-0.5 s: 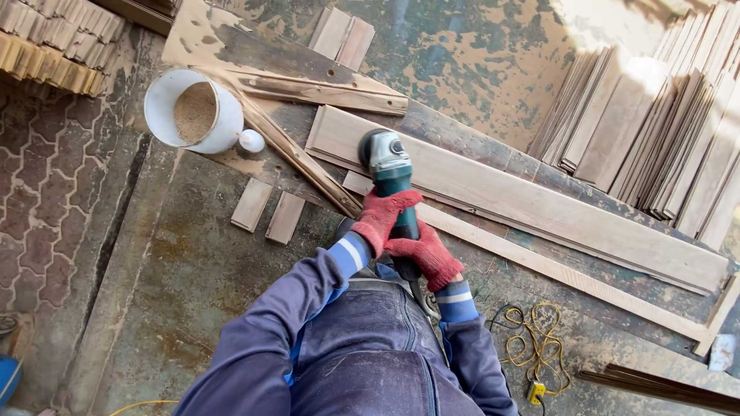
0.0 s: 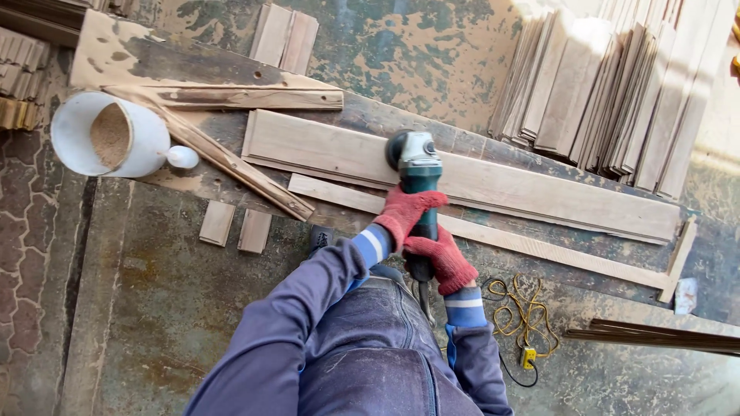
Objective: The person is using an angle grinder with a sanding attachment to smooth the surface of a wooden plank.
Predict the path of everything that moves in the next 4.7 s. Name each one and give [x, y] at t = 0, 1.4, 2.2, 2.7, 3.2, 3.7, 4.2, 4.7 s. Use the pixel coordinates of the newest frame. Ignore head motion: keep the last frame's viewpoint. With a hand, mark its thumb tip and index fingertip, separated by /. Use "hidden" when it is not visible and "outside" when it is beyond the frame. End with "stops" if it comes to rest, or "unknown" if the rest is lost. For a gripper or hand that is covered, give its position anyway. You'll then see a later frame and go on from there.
teal and silver angle grinder: [420, 187] [349, 174] [450, 188] [331, 162] [452, 194] [478, 222] [384, 202] [332, 174]
left hand: [441, 199]/[422, 186] [377, 177]/[361, 173] [468, 203]/[449, 188] [356, 170]/[346, 166] [477, 207]/[456, 191] [503, 243]/[479, 223] [411, 216]/[395, 201] [356, 183]/[347, 198]
right hand: [399, 244]/[408, 232] [348, 233]/[358, 216] [425, 248]/[429, 234] [335, 223]/[344, 209] [430, 252]/[434, 238] [453, 277]/[454, 265] [362, 265]/[371, 247] [329, 237]/[341, 223]

